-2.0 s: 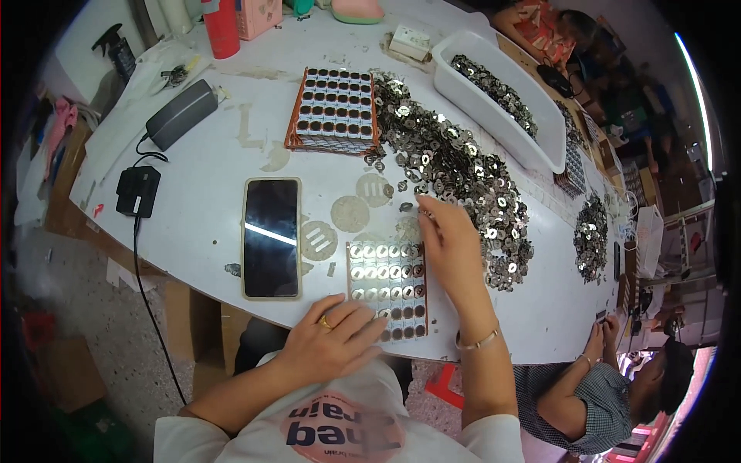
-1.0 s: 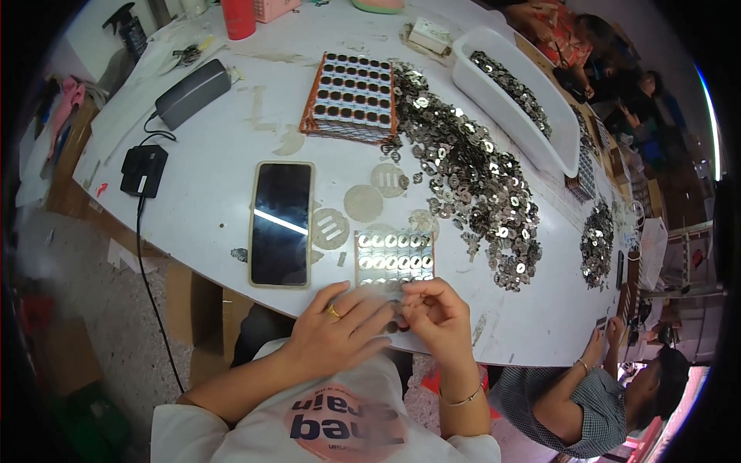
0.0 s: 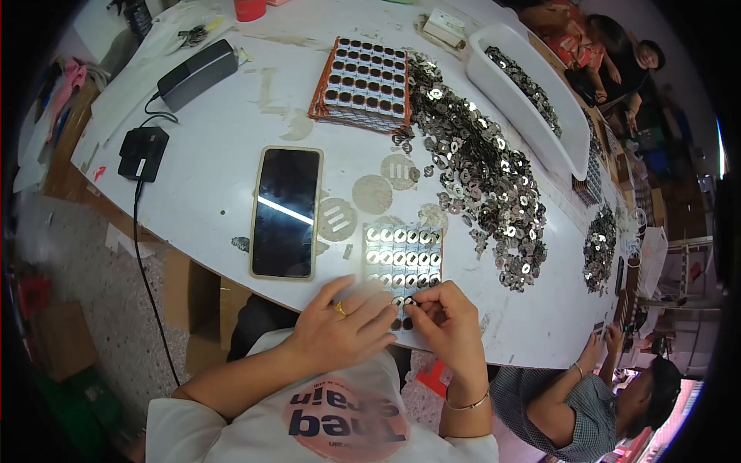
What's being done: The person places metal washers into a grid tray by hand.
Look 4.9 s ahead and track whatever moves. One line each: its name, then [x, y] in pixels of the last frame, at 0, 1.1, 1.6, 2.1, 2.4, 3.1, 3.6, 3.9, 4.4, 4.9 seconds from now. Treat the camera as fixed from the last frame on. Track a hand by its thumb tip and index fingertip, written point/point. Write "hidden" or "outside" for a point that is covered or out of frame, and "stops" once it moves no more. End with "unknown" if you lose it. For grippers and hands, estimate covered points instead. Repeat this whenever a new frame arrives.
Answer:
metal washer: hidden hidden hidden hidden hidden hidden [480, 255] [460, 265] [425, 305] [432, 296]
left hand: [388, 337]/[390, 311] [397, 330]/[397, 299] [397, 330]/[404, 311] [390, 338]/[398, 306] [390, 337]/[396, 307] [390, 335]/[394, 308] [389, 334]/[394, 307] [392, 331]/[398, 303] [405, 322]/[406, 300] [390, 320]/[400, 309]
right hand: [412, 307]/[420, 300] [428, 288]/[431, 278] [404, 325]/[410, 306] [431, 303]/[431, 296] [418, 306]/[421, 298] [447, 278]/[451, 267] [485, 254]/[487, 238] [470, 265]/[470, 255] [433, 303]/[437, 294] [439, 299]/[438, 292]

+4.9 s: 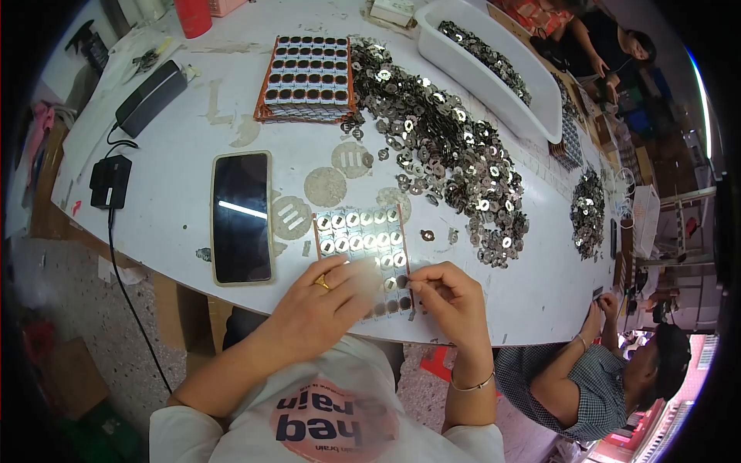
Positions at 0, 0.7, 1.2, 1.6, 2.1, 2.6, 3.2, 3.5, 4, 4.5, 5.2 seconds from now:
left hand: [363, 313]/[370, 300] [357, 311]/[364, 292] [348, 282]/[352, 276] [349, 274]/[354, 257] [353, 276]/[356, 260] [351, 274]/[359, 254] [357, 265]/[357, 249] [353, 260]/[357, 245] [346, 261]/[356, 243] [350, 262]/[351, 250] [333, 337]/[329, 323]
right hand: [414, 285]/[412, 278] [409, 285]/[410, 273] [402, 288]/[399, 273] [364, 316]/[359, 309] [354, 325]/[347, 316] [358, 316]/[349, 308] [344, 319]/[343, 309] [349, 316]/[344, 306] [345, 317]/[352, 305] [365, 313]/[368, 295] [361, 317]/[358, 309]

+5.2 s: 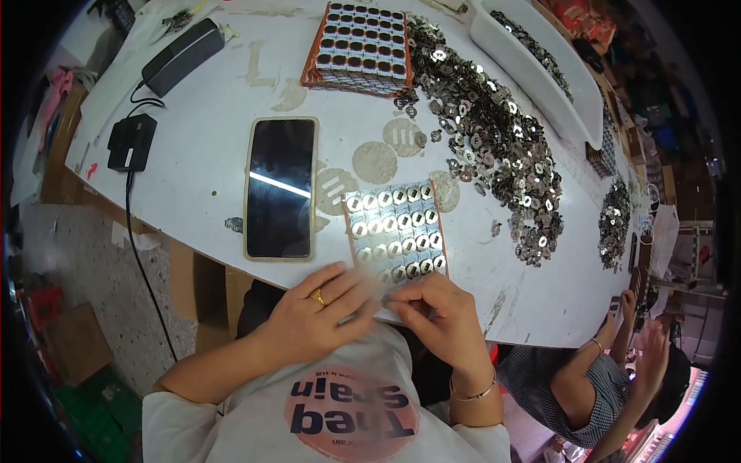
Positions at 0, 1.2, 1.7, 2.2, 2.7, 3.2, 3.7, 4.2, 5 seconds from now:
metal washer: hidden [474, 233] [447, 259] [405, 287] hidden hidden hidden hidden hidden
left hand: [363, 321]/[362, 307] [374, 315]/[383, 294] [374, 306]/[381, 290] [370, 300]/[378, 292] [361, 304]/[374, 294] [372, 303]/[371, 289] [376, 307]/[370, 291] [371, 310]/[393, 293] [375, 309]/[384, 298]
right hand: [397, 304]/[395, 295] [476, 241]/[476, 222] [449, 260]/[452, 238] [415, 293]/[414, 284] [392, 296]/[398, 281] [389, 295]/[400, 284] [394, 305]/[402, 289] [450, 247]/[449, 225] [436, 182]/[440, 155]

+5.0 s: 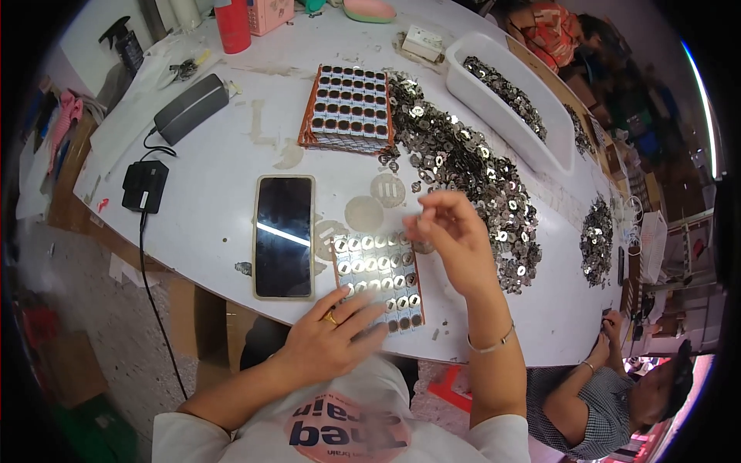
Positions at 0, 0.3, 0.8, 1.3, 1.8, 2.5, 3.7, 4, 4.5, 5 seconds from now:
metal washer: [418, 212] [413, 309] [393, 319] hidden hidden hidden hidden hidden hidden hidden
metal washer: hidden hidden hidden hidden hidden [441, 222] [398, 319] [401, 317] [400, 318] hidden
left hand: [368, 341]/[376, 331] [370, 336]/[380, 327] [374, 337]/[376, 328] [376, 335]/[372, 329] [376, 335]/[372, 331] [372, 337]/[393, 322] [375, 336]/[389, 321] [371, 337]/[386, 322] [373, 336]/[384, 321] [372, 333]/[394, 319]
right hand: [415, 226]/[418, 202] [420, 309]/[416, 296] [402, 321]/[396, 314] [403, 325]/[401, 314] [398, 321]/[400, 313] [451, 242]/[447, 222] [406, 324]/[405, 312] [404, 325]/[408, 310] [404, 327]/[409, 314] [457, 234]/[447, 214]

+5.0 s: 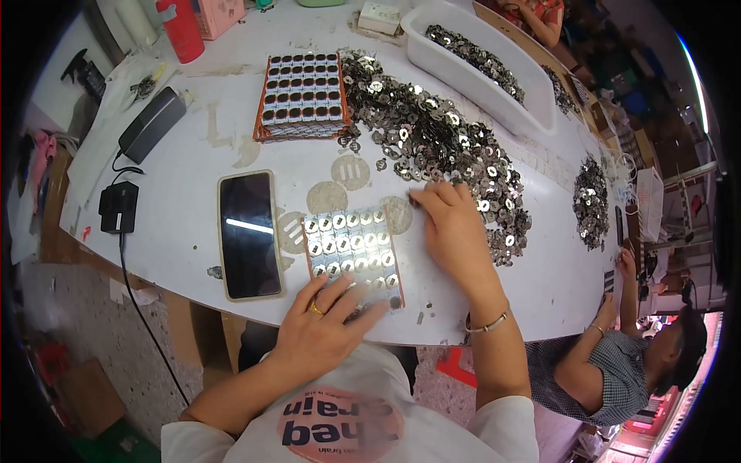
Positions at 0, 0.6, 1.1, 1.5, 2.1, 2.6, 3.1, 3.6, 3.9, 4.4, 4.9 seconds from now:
orange-edged grid tray: [352, 260] [352, 260] [352, 260] [352, 260] [358, 284] [214, 86] [232, 71] stops
orange-edged grid tray: [302, 88] [302, 88] [302, 88] [302, 88] [302, 88] [307, 86] [377, 263] [387, 287] [389, 290] [383, 286] [384, 286]
metal washer: [413, 199] [407, 193] [392, 304] [397, 301] hidden hidden hidden hidden hidden hidden hidden
metal washer: hidden hidden hidden hidden hidden hidden hidden hidden hidden [441, 241] [397, 264]
left hand: [357, 323]/[378, 308] [359, 325]/[383, 308] [363, 327]/[378, 309] [362, 329]/[380, 310] [348, 343]/[375, 328] [193, 150]/[206, 116] [222, 103]/[240, 77] [328, 285]/[357, 255] [362, 349]/[368, 318] [363, 339]/[357, 314] [383, 278]/[381, 258]
right hand: [436, 210]/[422, 191] [422, 198]/[414, 185] [405, 309]/[396, 295] [400, 310]/[402, 296] [413, 290]/[414, 281] [336, 138]/[329, 112] [436, 294]/[432, 286] [436, 265]/[423, 244] [447, 243]/[439, 227] [444, 255]/[441, 236] [404, 262]/[402, 246]

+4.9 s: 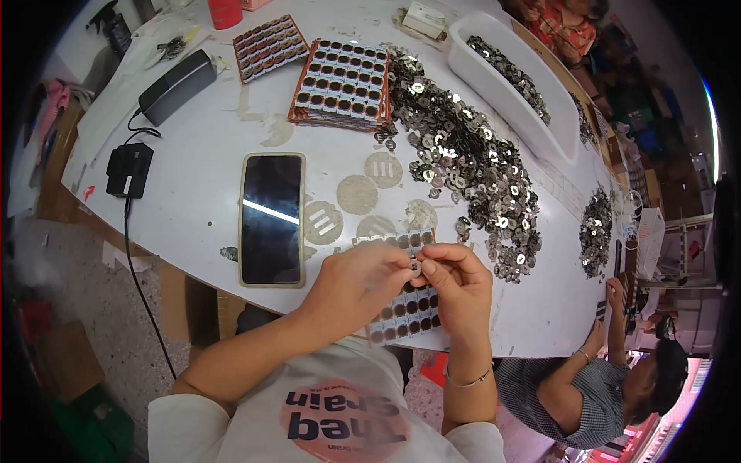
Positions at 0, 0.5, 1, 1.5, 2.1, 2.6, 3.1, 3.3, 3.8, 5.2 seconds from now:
metal washer: [416, 267] [423, 269] [368, 256] [364, 256] [368, 250] hidden hidden hidden hidden hidden
left hand: [401, 281]/[401, 260] [377, 279]/[387, 258] [367, 324]/[374, 312] [368, 322]/[373, 313] [365, 308]/[366, 281] [366, 303]/[374, 269] [370, 312]/[370, 283] [372, 313]/[372, 285] [375, 314]/[371, 284] [372, 315]/[371, 293]
right hand: [422, 267]/[423, 251] [426, 270]/[428, 264] [373, 256]/[370, 246] [370, 260]/[367, 247] [377, 260]/[376, 243] [394, 266]/[383, 245] [382, 255]/[370, 236] [383, 256]/[371, 239] [383, 261]/[389, 251] [397, 261]/[395, 250]

